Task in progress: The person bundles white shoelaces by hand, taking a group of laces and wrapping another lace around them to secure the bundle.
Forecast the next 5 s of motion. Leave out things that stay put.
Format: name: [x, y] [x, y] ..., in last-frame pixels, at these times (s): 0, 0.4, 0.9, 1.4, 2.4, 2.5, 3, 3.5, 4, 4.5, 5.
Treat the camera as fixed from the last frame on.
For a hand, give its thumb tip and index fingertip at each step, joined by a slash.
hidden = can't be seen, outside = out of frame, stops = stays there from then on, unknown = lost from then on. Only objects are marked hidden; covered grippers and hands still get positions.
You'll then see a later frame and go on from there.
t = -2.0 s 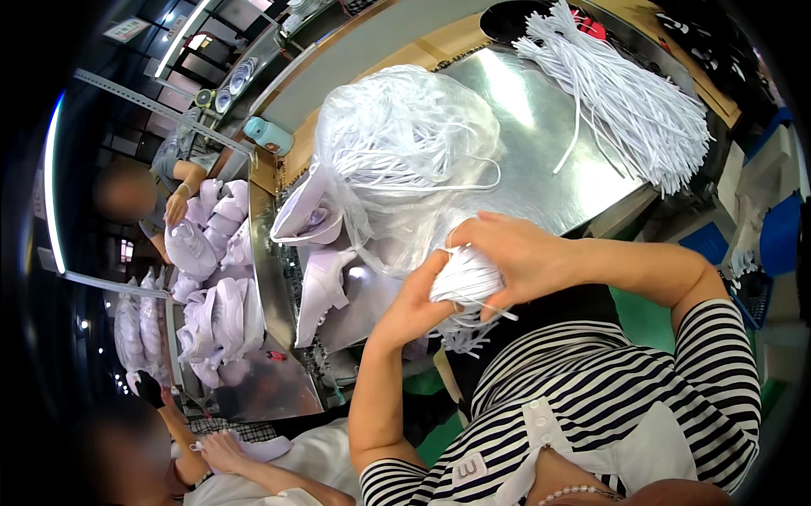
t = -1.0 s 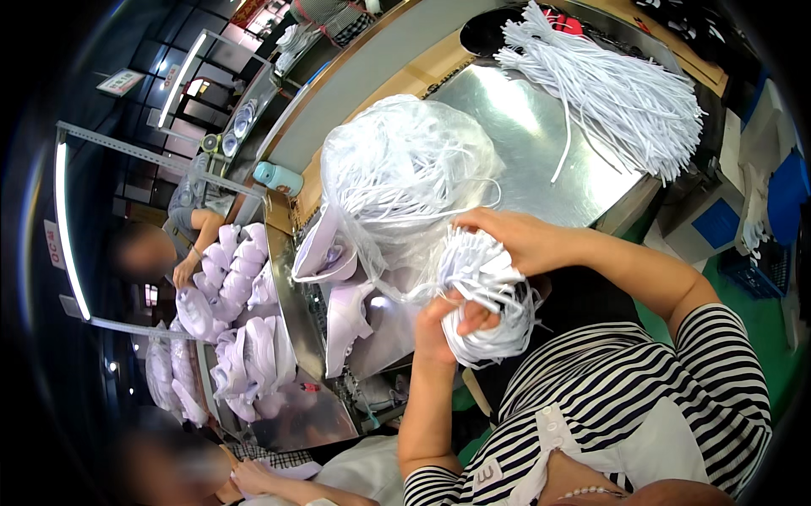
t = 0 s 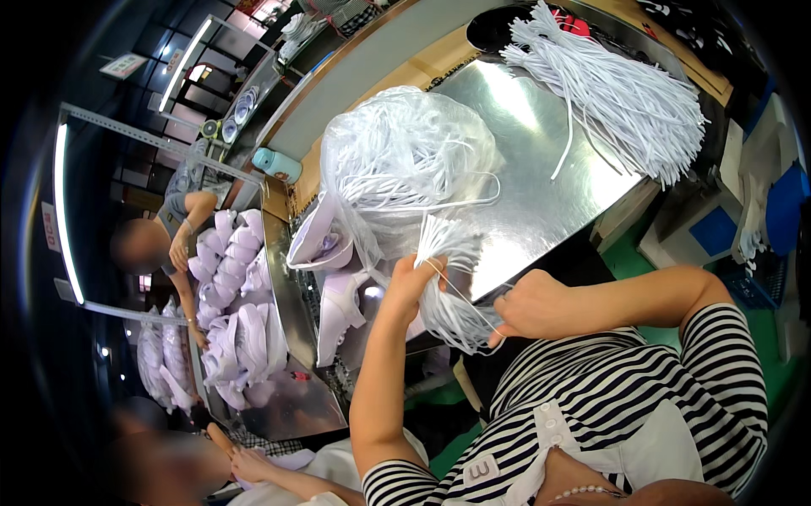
small bundle of white shoelaces: [446, 285] [446, 275] [456, 275] [468, 275] [465, 279] [459, 291] [466, 294] [477, 295] [494, 281] [521, 278] [525, 272]
thin rubber band: [471, 307] [459, 230] [461, 257] [484, 268] [586, 244] [595, 241] [672, 211] hidden hidden hidden hidden
wooden drawer: hidden hidden hidden [624, 215] [624, 215] [624, 215] [624, 215] [626, 214] [640, 207] [673, 220] [674, 223]
left hand: [437, 261]/[439, 266] [441, 251]/[443, 250] [445, 250]/[449, 253] [458, 258]/[456, 252] [444, 251]/[446, 252] [432, 256]/[437, 262] [435, 257]/[440, 266] [459, 271]/[460, 267] [483, 263]/[487, 269] [511, 264]/[513, 266] [511, 260]/[513, 264]
right hand: [501, 349]/[523, 314] [477, 238]/[473, 221] [461, 269]/[468, 271] [489, 276]/[493, 278] [558, 255]/[563, 266] [604, 258]/[606, 270] [680, 210]/[686, 209] [656, 183]/[666, 171] [679, 203]/[672, 197] [705, 251]/[717, 228] [679, 253]/[679, 252]

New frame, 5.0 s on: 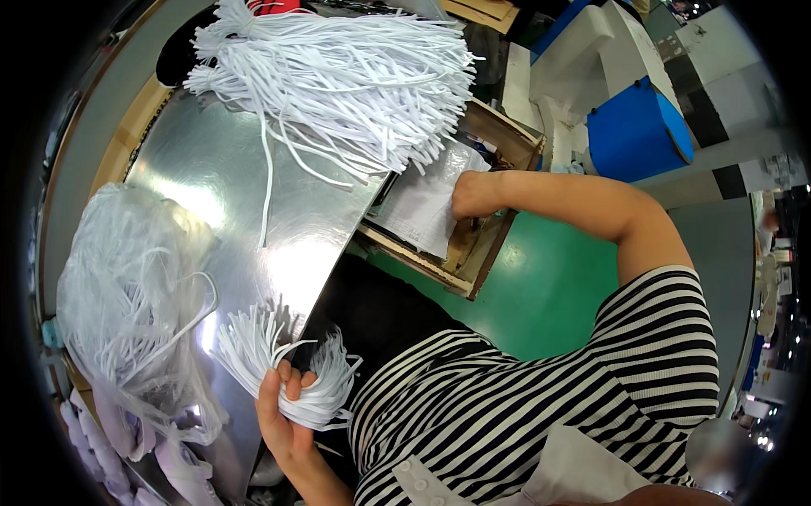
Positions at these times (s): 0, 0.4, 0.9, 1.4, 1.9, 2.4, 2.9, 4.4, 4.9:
small bundle of white shoelaces: [291, 373] [287, 380] [290, 388] [282, 388] [279, 389] [270, 382] [273, 391] [320, 412] [296, 405]
thin rubber band: hidden hidden [454, 243] [294, 377] [294, 372] [300, 378] [310, 398] [297, 368] [272, 370]
left hand: [269, 372]/[275, 371] [268, 375]/[272, 372] [277, 377]/[288, 378] [292, 384]/[284, 370] [293, 387]/[282, 370] [293, 385]/[267, 368] [288, 398]/[277, 380] [336, 411]/[333, 408] [312, 412]/[314, 397]
right hand: [472, 216]/[471, 215] [473, 218]/[474, 212] [447, 241]/[454, 242] [296, 373]/[301, 369] [296, 368]/[299, 370] [303, 369]/[307, 376] [315, 387]/[319, 408] [321, 373]/[293, 375] [300, 369]/[277, 371]

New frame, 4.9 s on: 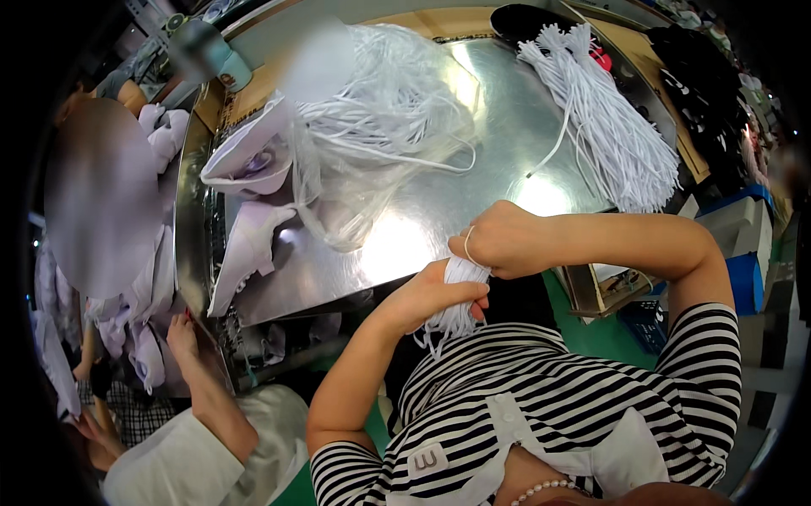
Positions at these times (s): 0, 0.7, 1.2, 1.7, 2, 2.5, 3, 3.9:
small bundle of white shoelaces: [461, 281] [478, 286] [476, 263] [483, 259] [463, 253] [421, 246] [403, 242] [409, 261]
thin rubber band: [469, 244] [477, 224] [473, 206] [490, 261] [494, 267] [442, 240] [435, 229] [433, 227]
left hand: [484, 290]/[487, 285] [477, 268]/[490, 257] [499, 281]/[465, 211] [484, 280]/[479, 231] [452, 257]/[447, 220] [412, 222]/[404, 189] [396, 215]/[382, 188] [407, 243]/[405, 224]
right hand: [490, 261]/[472, 248] [501, 255]/[494, 249] [497, 244]/[487, 226] [500, 286]/[482, 243] [498, 285]/[490, 288] [479, 310]/[485, 278] [466, 287]/[468, 232] [451, 274]/[443, 217]

